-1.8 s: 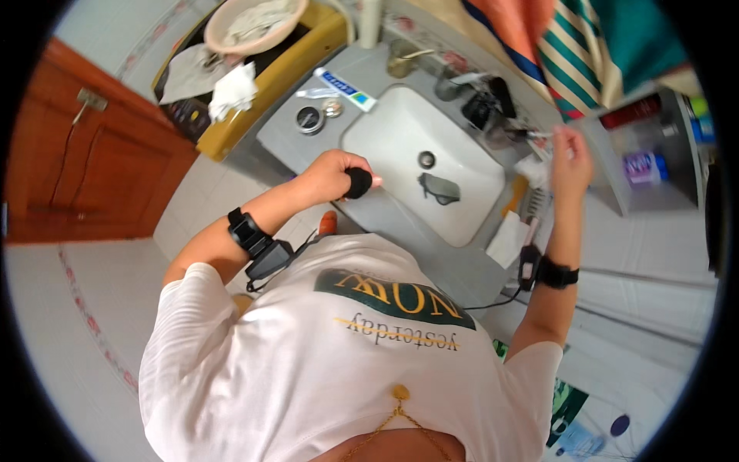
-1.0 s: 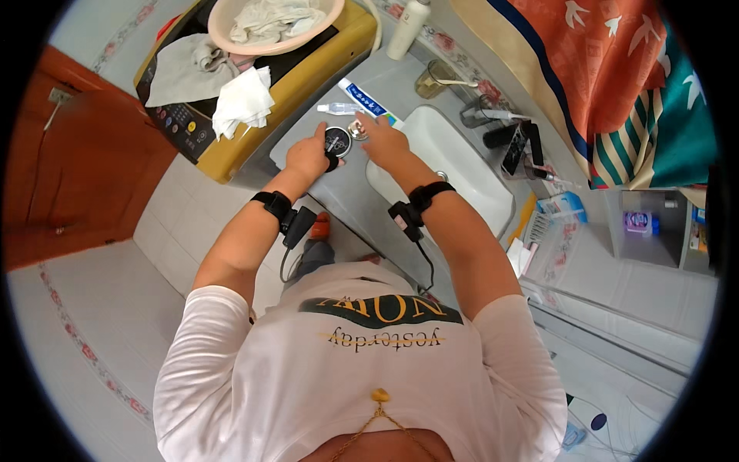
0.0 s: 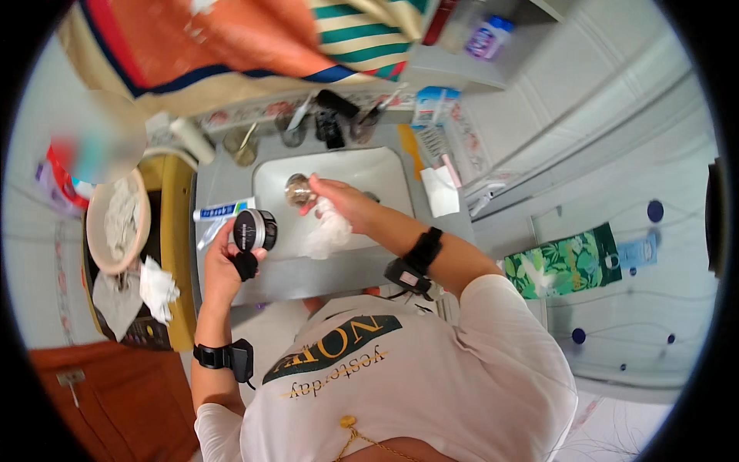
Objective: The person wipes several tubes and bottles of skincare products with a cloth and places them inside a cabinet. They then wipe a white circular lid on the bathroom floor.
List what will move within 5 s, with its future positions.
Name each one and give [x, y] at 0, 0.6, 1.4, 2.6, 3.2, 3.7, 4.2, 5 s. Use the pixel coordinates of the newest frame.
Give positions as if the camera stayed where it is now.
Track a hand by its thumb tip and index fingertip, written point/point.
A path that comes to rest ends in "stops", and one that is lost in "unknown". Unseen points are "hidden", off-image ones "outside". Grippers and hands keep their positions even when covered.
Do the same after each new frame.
round black cream jar: [255, 230] [467, 124] [483, 69] [508, 67] stops
small silver-lidded jar: [299, 189] [489, 66] [502, 68] stops
beaded bracelet: hidden [429, 165] hidden [463, 154] [411, 48] [426, 56] [446, 57] [446, 57]
black hair band: [244, 264] [473, 151] [494, 87] [458, 130] [386, 175] [402, 172] [428, 140] [456, 98]
white wiping cloth: [327, 231] [401, 182] [485, 129] [469, 200] [430, 78] [451, 119] [439, 196] [446, 151]
left hand: [260, 251]/[240, 218] [458, 149]/[434, 107] [477, 90]/[446, 55] [429, 112]/[434, 121] [368, 155]/[380, 164] [385, 155]/[392, 163] [398, 141]/[395, 135] [415, 123]/[411, 120]
right hand: [313, 176]/[297, 192] [487, 68]/[495, 63] [491, 94]/[498, 83] [458, 146]/[448, 151] [414, 44]/[413, 44] [438, 73]/[432, 62] [408, 146]/[404, 135] [435, 73]/[434, 81]

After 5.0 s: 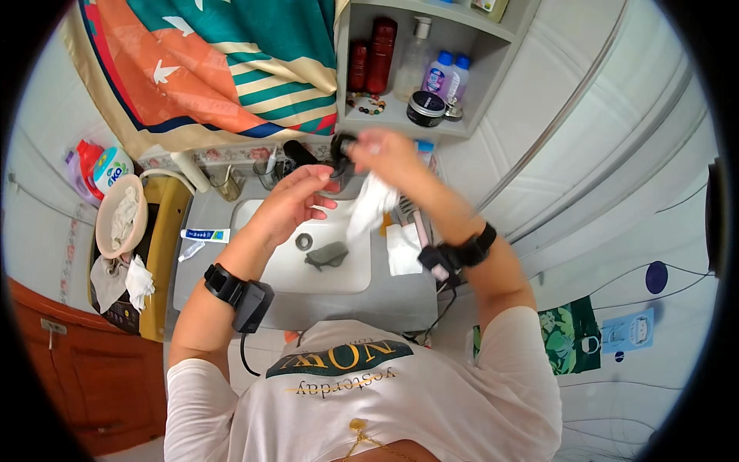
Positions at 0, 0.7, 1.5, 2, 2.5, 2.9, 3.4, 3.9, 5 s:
black hair band: [343, 148] [369, 100] stops
white wiping cloth: [372, 204] [399, 128] [382, 131] [396, 153] [344, 181] [465, 67] [442, 10] [432, 16] outside
left hand: [324, 174]/[334, 172] [310, 210]/[319, 206] [329, 209]/[337, 208] [336, 204]/[342, 205] [334, 177]/[341, 175] [368, 187]/[381, 169] [299, 189]/[313, 181] [305, 155]/[317, 147] outside
right hand: [359, 124]/[366, 132] [375, 93]/[388, 90] [374, 89]/[378, 88] [385, 99]/[382, 97] [347, 195]/[359, 159] [476, 81]/[487, 55] [449, 21]/[460, 8] [434, 27]/[444, 18] outside

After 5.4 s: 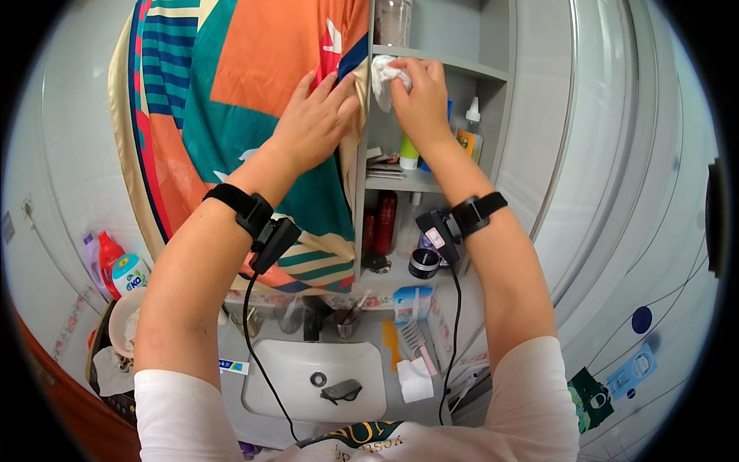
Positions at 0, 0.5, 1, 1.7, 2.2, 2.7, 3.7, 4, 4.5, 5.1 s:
white wiping cloth: [387, 79] [366, 37] [365, 164] [371, 199] [477, 190] [492, 76] [381, 50] [406, 59] [481, 46] outside
left hand: [346, 126]/[355, 98] [337, 131]/[354, 93] [334, 126]/[357, 94] [340, 141]/[358, 97] [349, 149]/[359, 103] [355, 157]/[365, 111] [353, 163]/[366, 115] [351, 164]/[364, 115] [373, 91]/[378, 62] [378, 70]/[388, 40]
right hand: [399, 79]/[396, 66] [370, 48]/[365, 41] [367, 180]/[362, 173] [383, 211]/[380, 204] [478, 198]/[485, 184] [504, 94]/[511, 74] [393, 57]/[390, 40] [416, 68]/[412, 53] [493, 50]/[492, 46] outside

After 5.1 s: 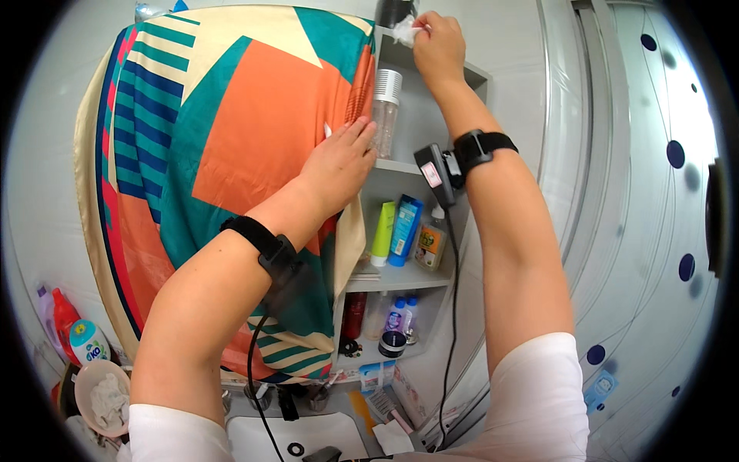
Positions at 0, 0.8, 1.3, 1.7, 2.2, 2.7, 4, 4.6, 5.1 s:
white wiping cloth: [405, 31] [467, 58] [480, 96] [470, 162] [379, 42] [364, 77] [461, 165] [453, 252] [437, 354]
right hand: [423, 30]/[415, 24] [471, 65]/[468, 58] [484, 113]/[484, 111] [474, 174]/[473, 163] [383, 48]/[382, 41] [377, 96]/[371, 86] [472, 179]/[473, 170] [462, 267]/[461, 265] [449, 361]/[447, 359]

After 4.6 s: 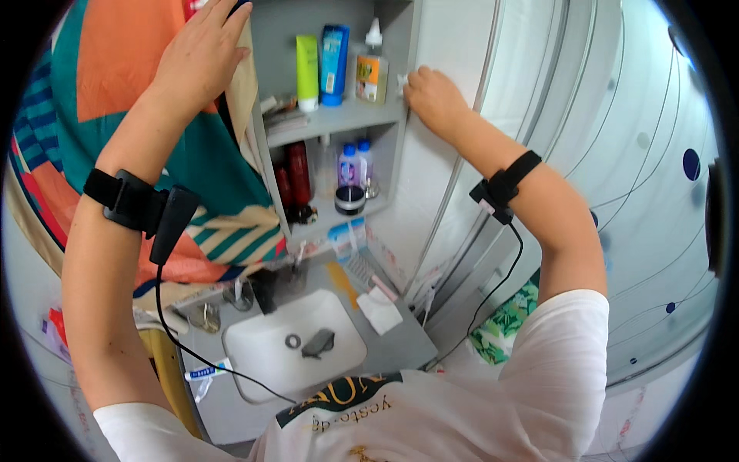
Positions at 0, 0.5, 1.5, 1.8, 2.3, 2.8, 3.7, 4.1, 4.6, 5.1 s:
white wiping cloth: [403, 84] [404, 208] [336, 361] [350, 378] [361, 383] [310, 401] [265, 415] [266, 409] [251, 411] [246, 434]
left hand: [237, 44]/outside [288, 251]/[296, 217] [314, 363]/[323, 357] [326, 371]/[336, 362] [348, 387]/[354, 390] [284, 403]/[290, 402] [232, 401]/[247, 394] [252, 423]/[255, 415] [238, 426]/[223, 403] [227, 436]/[234, 422]
right hand: [417, 100]/[416, 99] [420, 215]/[418, 213] [354, 355]/[346, 349] [355, 363]/[350, 367] [366, 345]/[365, 355] [335, 366]/[331, 370] [275, 392]/[278, 390] [269, 381]/[275, 384] [244, 399]/[242, 399] [233, 413]/[231, 413]

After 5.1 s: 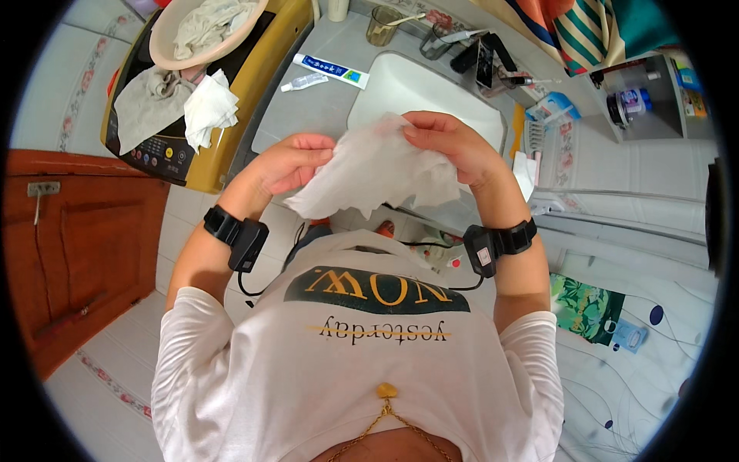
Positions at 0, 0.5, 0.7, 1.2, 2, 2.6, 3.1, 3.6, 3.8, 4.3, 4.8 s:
white wiping cloth: [375, 170] [333, 139] [334, 134] [310, 141] [329, 134] stops
gray scrubbing cloth: [446, 143] [446, 143] [446, 143] [446, 143] [446, 143] [431, 148] [464, 148] [466, 149] [461, 144] [471, 138] [474, 245]
left hand: [327, 152]/[348, 142] [293, 127]/[292, 105] [279, 123]/[306, 112] [297, 117]/[317, 116] [325, 145]/[325, 123] [339, 181]/[335, 160] [456, 134]/[451, 120] [458, 145]/[456, 140] [455, 148]/[458, 143] [417, 144]/[420, 145] [467, 238]/[461, 223]
right hand: [407, 132]/[386, 129] [380, 103]/[366, 85] [379, 61]/[363, 34] [375, 137]/[377, 133] [442, 175]/[446, 171] [440, 161]/[439, 150] [471, 138]/[448, 139] [481, 132]/[457, 131] [459, 133]/[457, 130] [474, 120]/[468, 129] [484, 250]/[480, 238]

